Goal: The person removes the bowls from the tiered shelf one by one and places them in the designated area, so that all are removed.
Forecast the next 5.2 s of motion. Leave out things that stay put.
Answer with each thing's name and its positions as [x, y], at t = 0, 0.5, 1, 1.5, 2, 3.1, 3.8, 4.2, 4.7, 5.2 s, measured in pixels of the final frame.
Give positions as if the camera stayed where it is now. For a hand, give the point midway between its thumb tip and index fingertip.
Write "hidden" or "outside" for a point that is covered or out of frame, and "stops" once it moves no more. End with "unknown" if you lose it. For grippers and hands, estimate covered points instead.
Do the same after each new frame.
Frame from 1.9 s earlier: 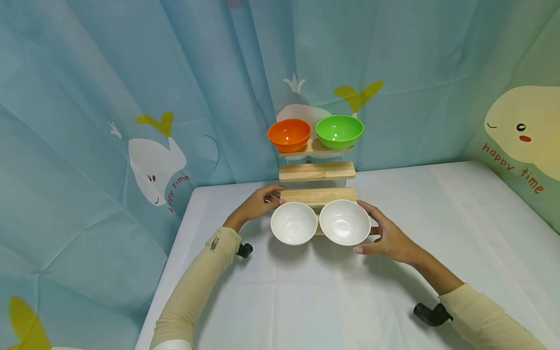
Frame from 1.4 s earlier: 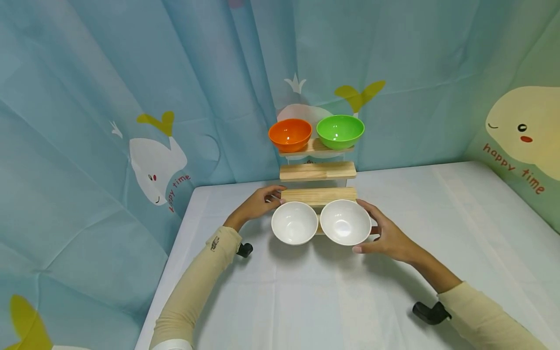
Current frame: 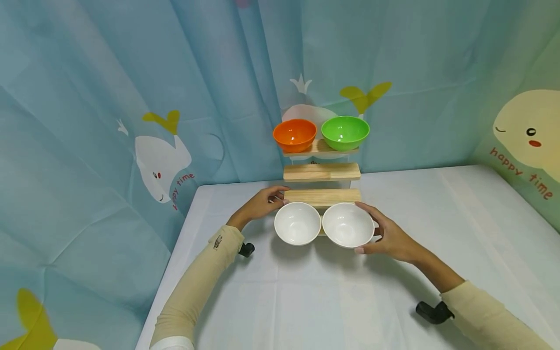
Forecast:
white bowl: [348, 225] [351, 226] [353, 231] [352, 236] [346, 245] [323, 272] [308, 285] [299, 284] [288, 285] [279, 280]
right hand: [367, 226] [371, 226] [372, 232] [373, 236] [367, 243] [344, 268] [329, 279] [319, 280] [307, 281] [298, 277]

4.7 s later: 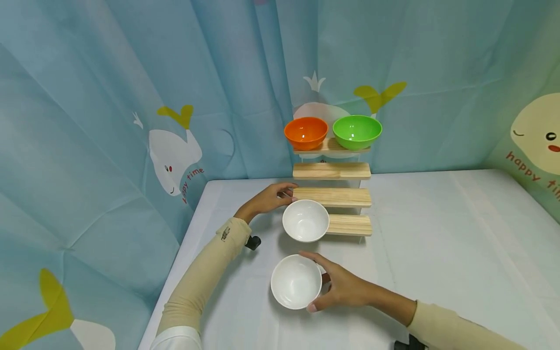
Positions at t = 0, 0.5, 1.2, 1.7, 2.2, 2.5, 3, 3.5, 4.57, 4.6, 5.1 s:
white bowl: [296, 282] [286, 277] [278, 275] stops
right hand: [315, 278] [305, 274] [298, 272] [297, 273] [296, 273] [296, 273] [300, 271] [318, 274] [351, 238] [351, 236] [343, 223]

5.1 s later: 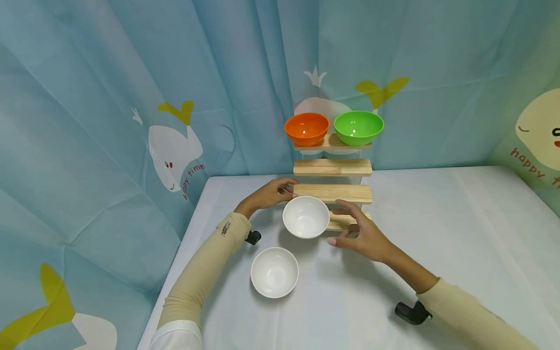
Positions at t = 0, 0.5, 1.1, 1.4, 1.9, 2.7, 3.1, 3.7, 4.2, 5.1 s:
white bowl: [306, 217] [306, 217] [306, 217] [306, 217] [305, 217] [310, 225] [312, 229] [319, 229] [327, 234] [334, 250]
right hand: [344, 220] [335, 218] [326, 217] [322, 216] [319, 216] [324, 224] [327, 227] [334, 228] [343, 234] [351, 248]

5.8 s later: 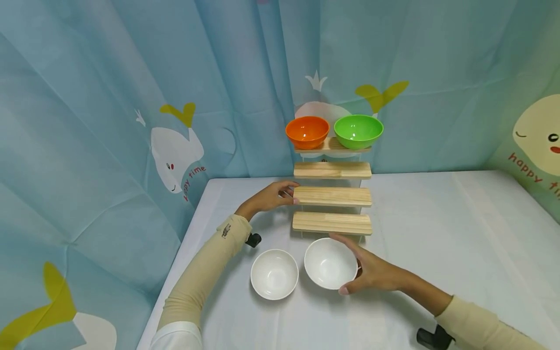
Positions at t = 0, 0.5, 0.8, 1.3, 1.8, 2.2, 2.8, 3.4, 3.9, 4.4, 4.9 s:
white bowl: [331, 263] [327, 274] stops
right hand: [347, 261] [342, 269] [341, 269] [346, 270] [345, 272] [345, 272] [346, 272] [363, 248] [387, 193] [406, 141] [392, 122]

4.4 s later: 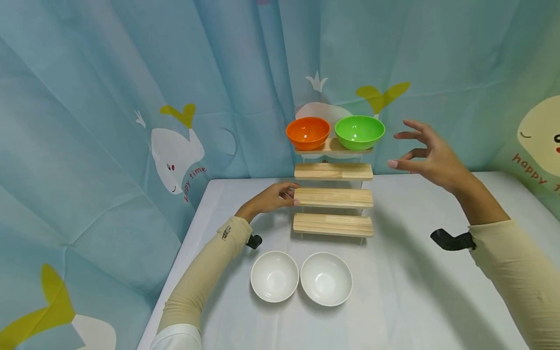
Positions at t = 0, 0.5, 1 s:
right hand: [408, 142] [394, 123] [381, 123]

